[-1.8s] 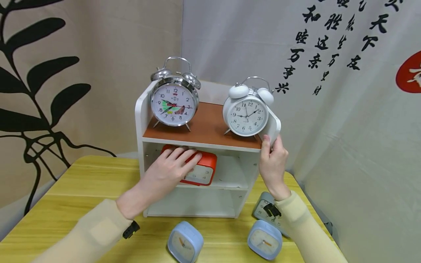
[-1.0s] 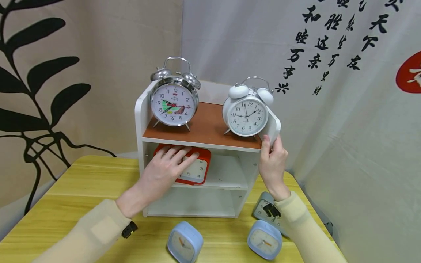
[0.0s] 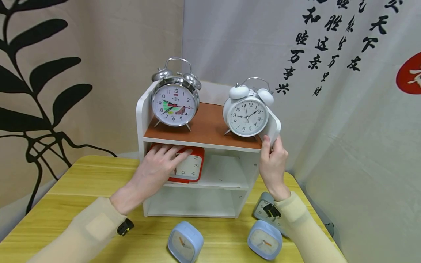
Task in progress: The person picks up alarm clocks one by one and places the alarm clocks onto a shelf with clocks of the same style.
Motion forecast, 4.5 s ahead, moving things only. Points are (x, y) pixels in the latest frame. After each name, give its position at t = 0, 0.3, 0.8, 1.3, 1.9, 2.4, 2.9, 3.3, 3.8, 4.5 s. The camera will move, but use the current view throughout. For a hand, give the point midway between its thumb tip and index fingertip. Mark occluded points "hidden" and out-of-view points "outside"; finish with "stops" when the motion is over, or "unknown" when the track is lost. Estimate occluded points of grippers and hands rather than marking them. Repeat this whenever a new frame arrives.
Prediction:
left hand: (177, 155) (177, 153) (177, 153) (182, 160) (134, 149) (134, 148) (137, 154) (143, 157) (144, 158) (142, 161)
right hand: (262, 134) (262, 134) (262, 134) (262, 135) (261, 136) (261, 138) (266, 141) (270, 168) (272, 199) (273, 206)

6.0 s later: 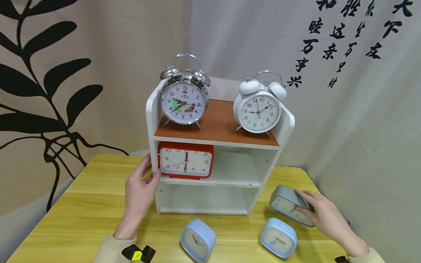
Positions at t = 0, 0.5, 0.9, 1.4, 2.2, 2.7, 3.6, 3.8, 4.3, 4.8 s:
gray rectangular alarm clock: (293, 206) (295, 201) (282, 203) (270, 205) (245, 204) (233, 199) (224, 179) (225, 177) (225, 176) (227, 173)
right hand: (291, 199) (295, 196) (284, 200) (272, 203) (249, 201) (238, 196) (227, 178) (227, 176) (224, 174) (227, 170)

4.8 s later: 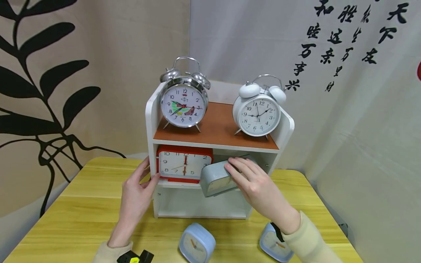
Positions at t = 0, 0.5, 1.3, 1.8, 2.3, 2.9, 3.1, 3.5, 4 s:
gray rectangular alarm clock: (228, 176) (232, 175) (236, 173) (238, 171) (239, 170) stops
right hand: (226, 173) (226, 172) (230, 169) (232, 167) (233, 167) (232, 165) stops

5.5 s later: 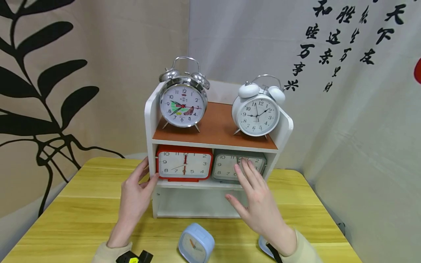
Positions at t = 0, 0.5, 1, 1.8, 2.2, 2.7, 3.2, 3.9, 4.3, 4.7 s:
small light blue alarm clock: (196, 244) (196, 244) (196, 244) (196, 244) (196, 244) (196, 243) (195, 242) (194, 225) (190, 213) (185, 206)
right hand: (227, 179) (214, 202) (201, 222) (193, 236) (194, 236) (194, 236) (193, 235) (191, 220) (186, 211) (181, 205)

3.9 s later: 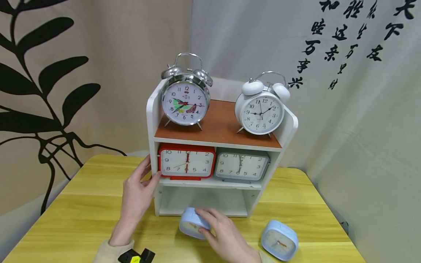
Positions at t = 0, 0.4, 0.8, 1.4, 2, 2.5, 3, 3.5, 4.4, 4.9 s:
small light blue alarm clock: (196, 224) (192, 212) (187, 205) (182, 201) (180, 200) stops
right hand: (193, 219) (188, 210) (183, 203) (178, 198) (177, 195) (178, 196) (179, 194) (179, 192) (178, 193) (176, 202)

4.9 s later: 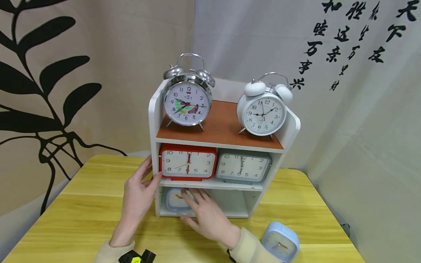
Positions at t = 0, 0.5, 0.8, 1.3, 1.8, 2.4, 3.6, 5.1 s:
small light blue alarm clock: (280, 243) (280, 243) (280, 243) (280, 243) (280, 243) (280, 243) (280, 243) (262, 235)
right hand: (177, 203) (180, 217) (190, 224) (209, 227) (231, 228) (253, 227) (273, 231) (254, 229)

